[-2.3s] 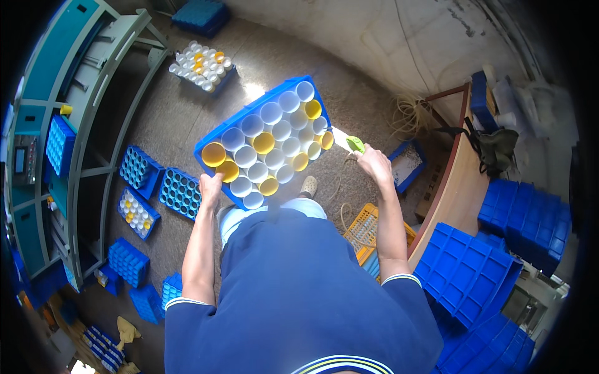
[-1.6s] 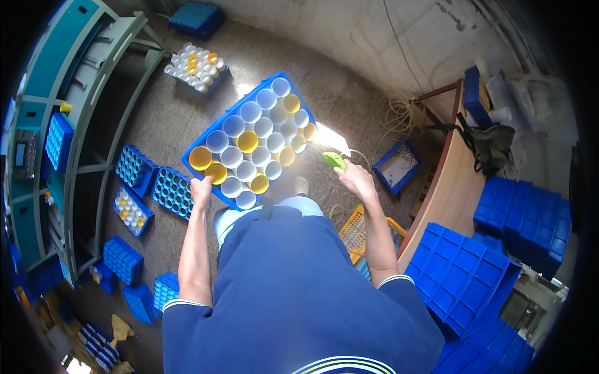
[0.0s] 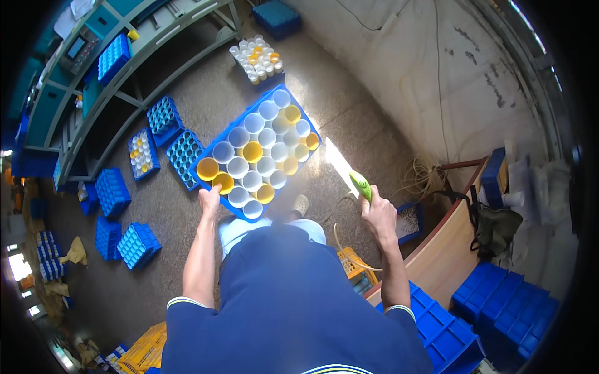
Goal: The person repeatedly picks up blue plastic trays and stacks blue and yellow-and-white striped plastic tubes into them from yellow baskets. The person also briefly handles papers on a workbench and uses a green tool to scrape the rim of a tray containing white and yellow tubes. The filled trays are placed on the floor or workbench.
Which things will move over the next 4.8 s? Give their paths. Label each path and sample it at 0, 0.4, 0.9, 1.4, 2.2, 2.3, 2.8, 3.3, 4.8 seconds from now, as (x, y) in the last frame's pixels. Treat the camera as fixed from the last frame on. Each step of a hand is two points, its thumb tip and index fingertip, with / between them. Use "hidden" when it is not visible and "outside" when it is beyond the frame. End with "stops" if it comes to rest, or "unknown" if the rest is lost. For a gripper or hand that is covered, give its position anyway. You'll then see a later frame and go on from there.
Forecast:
blue tray of white and yellow cups: (256, 154) (245, 160) (170, 187) (123, 194) (89, 104) (88, 98) (86, 92) stops
green air gun with hose: (360, 184) (349, 174) (449, 254) hidden hidden hidden hidden hidden (433, 279)
left hand: (219, 180)/(216, 188) (209, 196)/(209, 200) (174, 228)/(175, 230) (140, 226)/(144, 223) (87, 120)/(92, 129) (94, 106)/(93, 122) (144, 140)/(146, 146) (212, 128)/(222, 129) (256, 184)/(261, 182)
right hand: (363, 197)/(368, 186) (354, 186)/(360, 182) (440, 248)/(449, 255) (295, 159)/(303, 158) (186, 62)/(189, 63) (186, 62)/(188, 63) (104, 55)/(97, 55) (90, 55)/(87, 54) (182, 94)/(186, 94)

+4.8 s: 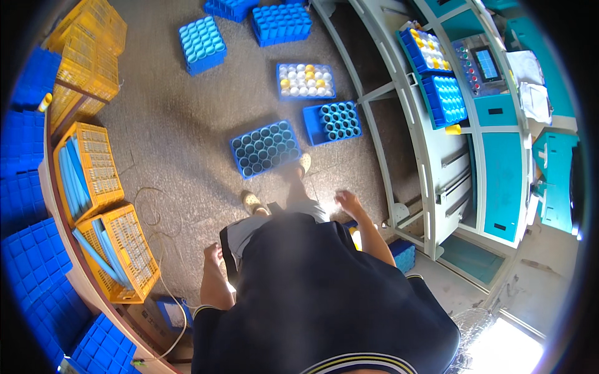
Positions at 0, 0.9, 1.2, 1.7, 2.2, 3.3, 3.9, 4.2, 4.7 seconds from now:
left hand: (215, 240)/(217, 242) (220, 229)/(218, 231) (202, 231)/(207, 230) (95, 135)/(95, 139) unknown
right hand: (337, 197)/(336, 198) (294, 169)/(295, 172) (284, 151)/(287, 154) (187, 73)/(191, 74) (163, 34)/(167, 35) (81, 4)/(77, 9) unknown

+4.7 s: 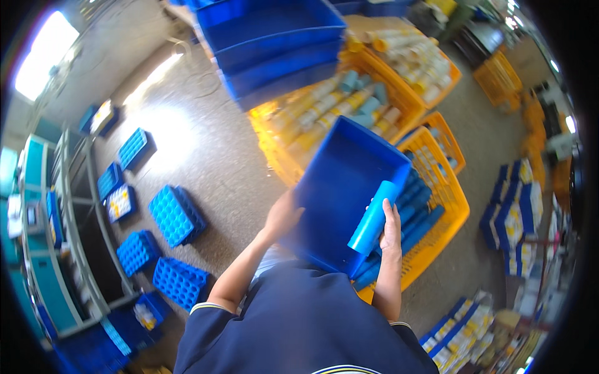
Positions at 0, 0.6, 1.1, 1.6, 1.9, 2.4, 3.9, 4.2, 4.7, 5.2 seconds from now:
long stack of yellow and white cups: hidden (328, 123) (335, 116) (350, 95) (342, 153) (259, 173) (273, 183) (274, 183) (275, 180) (286, 184)
white cup: hidden hidden hidden hidden hidden hidden (387, 196) (387, 196) (385, 191) (410, 187)
left hand: (303, 208)/(297, 183) (302, 196)/(301, 185) (307, 156)/(300, 139) (279, 149)/(285, 128) (210, 162)/(251, 138) (359, 168)/(358, 187) (357, 149)/(358, 164) (351, 150)/(352, 167) (350, 160)/(349, 182) (366, 169)/(365, 191)
right hand: (390, 199)/(383, 195) (396, 224)/(397, 223) (368, 243)/(379, 243) (397, 203)/(416, 206) (450, 170)/(444, 165) (385, 177)/(370, 165) (361, 158)/(357, 151) (357, 157)/(355, 153) (368, 197)/(389, 199) (385, 197)/(373, 185)

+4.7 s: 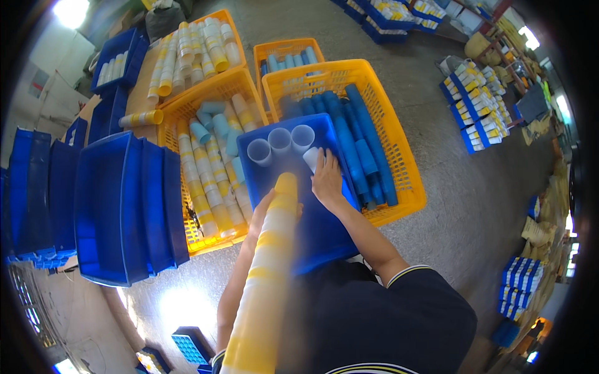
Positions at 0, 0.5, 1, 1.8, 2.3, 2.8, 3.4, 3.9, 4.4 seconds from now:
long stack of yellow and white cups: (266, 276) (271, 263) (274, 282) (273, 294) (313, 261) (299, 296) (296, 294) (276, 284) (273, 295)
white cup: (314, 159) (320, 130) stops
left hand: (270, 188)/(291, 195) (284, 179)/(306, 186) (277, 192)/(300, 203) (270, 223)/(291, 232) (311, 209)/(325, 211) (285, 248)/(299, 250) (284, 256)/(304, 261) (272, 251)/(292, 260) (265, 270)/(287, 276)
right hand: (312, 172)/(323, 152) (319, 158)/(302, 163) (298, 172)/(285, 175) (290, 187)/(272, 201) (311, 176)/(295, 192) (295, 193)/(281, 211) (313, 211)/(300, 218) (300, 209)/(283, 219) (283, 232)/(269, 241)

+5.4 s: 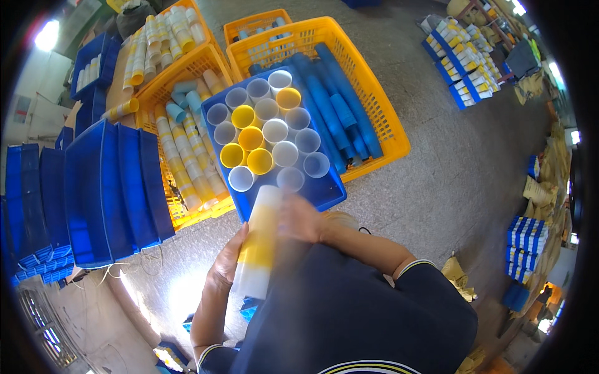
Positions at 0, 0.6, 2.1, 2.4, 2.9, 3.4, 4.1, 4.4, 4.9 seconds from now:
blue plastic tray: (273, 145) (273, 145) (273, 145) (273, 145) (273, 145) (270, 158) (240, 273) (228, 270) (175, 300)
long stack of yellow and white cups: (259, 241) (251, 251) (266, 221) hidden hidden hidden hidden hidden hidden
translucent white cup: hidden hidden hidden (261, 240) (234, 252) (289, 99) (209, 264) (215, 264) (207, 278)
left hand: (244, 222)/(269, 228) (234, 250)/(258, 248) (239, 226)/(243, 217) (231, 234)/(236, 222) (222, 257)/(223, 251) (259, 219)/(273, 214) (263, 296)/(265, 295) (244, 276)/(249, 273) (170, 293)/(171, 291)
right hand: (280, 192)/(267, 202) (253, 210)/(253, 208) (305, 210)/(315, 170) (283, 237)/(264, 209) (272, 240)/(244, 217) (286, 108)/(288, 88) (220, 270)/(209, 253) (224, 270)/(216, 257) (215, 286)/(208, 269)

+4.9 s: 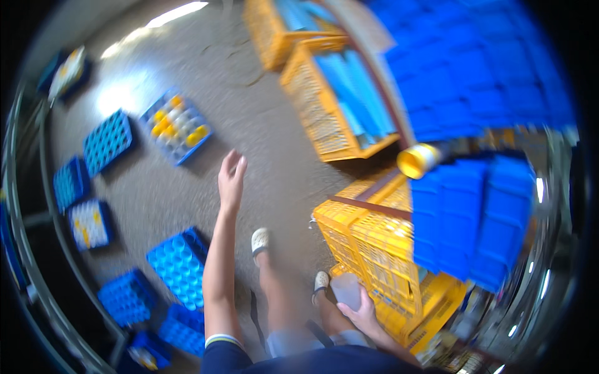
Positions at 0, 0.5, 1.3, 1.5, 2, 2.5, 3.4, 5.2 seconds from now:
blue plastic tray: (505, 220) (503, 215) (433, 313) stops
stack of empty blue trays: (449, 215) (449, 215) (449, 215) (449, 215) (449, 215) (467, 207) (467, 176) (467, 176)
translucent white cup: (347, 291) (407, 318) (445, 344) (453, 318) (451, 307) stops
stack of yellow and white cups: (419, 160) hidden hidden hidden hidden (461, 147) (455, 332) (446, 331)
left hand: (246, 161)/(238, 152) (490, 225)/(502, 219) (403, 342)/(404, 343) (392, 345)/(400, 342) (385, 155)/(374, 139) (425, 152)/(415, 146) (482, 282)/(459, 295) (466, 308)/(452, 315)
right hand: (339, 305)/(352, 285) (393, 327)/(414, 312) (444, 341)/(447, 344) (446, 317)/(455, 319) (453, 297)/(459, 294) (447, 255)/(446, 245) (470, 285)/(470, 282) (454, 299)/(452, 289)

